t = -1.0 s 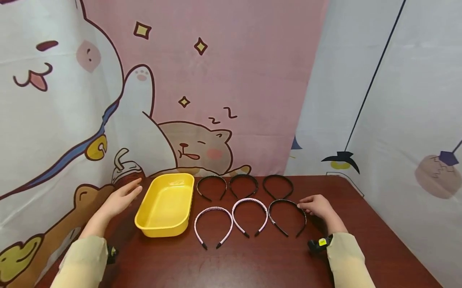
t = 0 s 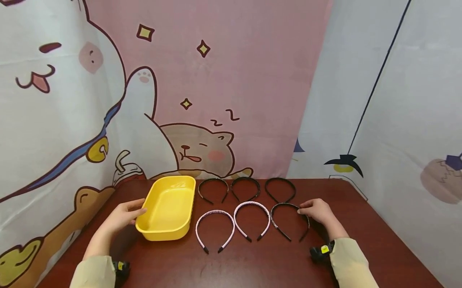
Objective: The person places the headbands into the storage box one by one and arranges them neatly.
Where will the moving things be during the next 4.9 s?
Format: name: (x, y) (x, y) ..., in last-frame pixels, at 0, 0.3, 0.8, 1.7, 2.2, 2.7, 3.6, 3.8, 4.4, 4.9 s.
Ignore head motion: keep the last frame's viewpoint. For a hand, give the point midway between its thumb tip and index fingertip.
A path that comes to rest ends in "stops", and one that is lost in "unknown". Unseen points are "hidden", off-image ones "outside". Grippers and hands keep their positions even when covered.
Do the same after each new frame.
thin black headband: (290, 221) (290, 221) (290, 221) (291, 221) (290, 222) (290, 216) (289, 209) (288, 209) (283, 207) (274, 202)
right hand: (305, 210) (305, 210) (305, 211) (307, 210) (305, 209) (308, 206) (309, 201) (309, 200) (302, 198) (293, 192)

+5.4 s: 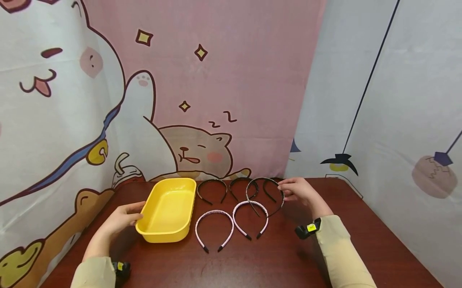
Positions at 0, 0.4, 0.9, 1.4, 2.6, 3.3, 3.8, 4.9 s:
thin black headband: (265, 196) (262, 193) (252, 189) (244, 185) (216, 183) (202, 185) (193, 184) (178, 188)
right hand: (284, 186) (282, 182) (271, 178) (263, 174) (235, 171) (219, 173) (211, 173) (196, 177)

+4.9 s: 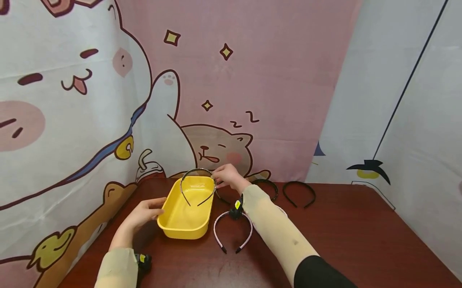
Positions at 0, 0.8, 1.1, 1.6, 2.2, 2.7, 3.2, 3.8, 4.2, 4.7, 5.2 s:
thin black headband: (198, 186) (190, 196) (190, 199) (192, 201) (193, 208) stops
pink headband with black tips: (278, 214) (278, 214) (278, 214) (278, 214) (278, 214) (278, 214) (278, 214) (278, 214) (278, 214) (278, 214) (276, 226)
right hand: (216, 177) (207, 186) (206, 187) (206, 190) (205, 189) (215, 180) (243, 178) (275, 192) (286, 202) (287, 207) (285, 211)

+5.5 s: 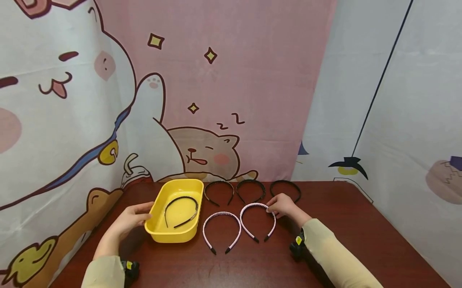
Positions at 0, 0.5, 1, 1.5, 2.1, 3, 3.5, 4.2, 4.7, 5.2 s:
pink headband with black tips: (258, 221) (258, 219) (258, 219) (259, 219) (261, 214) (262, 208) (261, 205) (260, 201) (258, 199) (253, 198)
right hand: (272, 210) (272, 210) (272, 207) (272, 206) (275, 203) (276, 196) (275, 193) (274, 188) (272, 185) (267, 185)

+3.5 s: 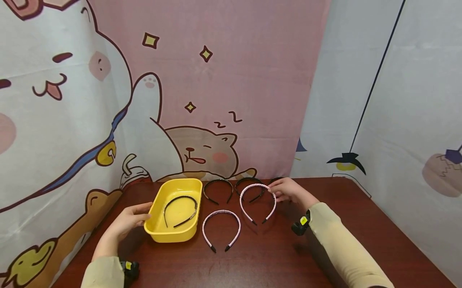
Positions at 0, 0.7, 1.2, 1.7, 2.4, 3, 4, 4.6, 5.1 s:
pink headband with black tips: (258, 203) (257, 198) (254, 196) (250, 196) (242, 194) (238, 193) (224, 195) (219, 193) (213, 192)
right hand: (273, 190) (272, 186) (270, 183) (266, 183) (258, 182) (254, 180) (240, 181) (235, 179) (229, 178)

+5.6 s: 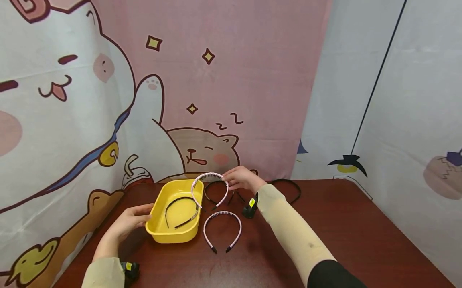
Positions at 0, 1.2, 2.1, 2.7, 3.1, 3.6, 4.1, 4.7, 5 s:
pink headband with black tips: (210, 191) (200, 191) (194, 194) (191, 194) (188, 194) (185, 196) (180, 197) (177, 201) (177, 202)
right hand: (226, 179) (217, 179) (212, 181) (208, 182) (206, 183) (203, 184) (198, 186) (194, 189) (194, 190)

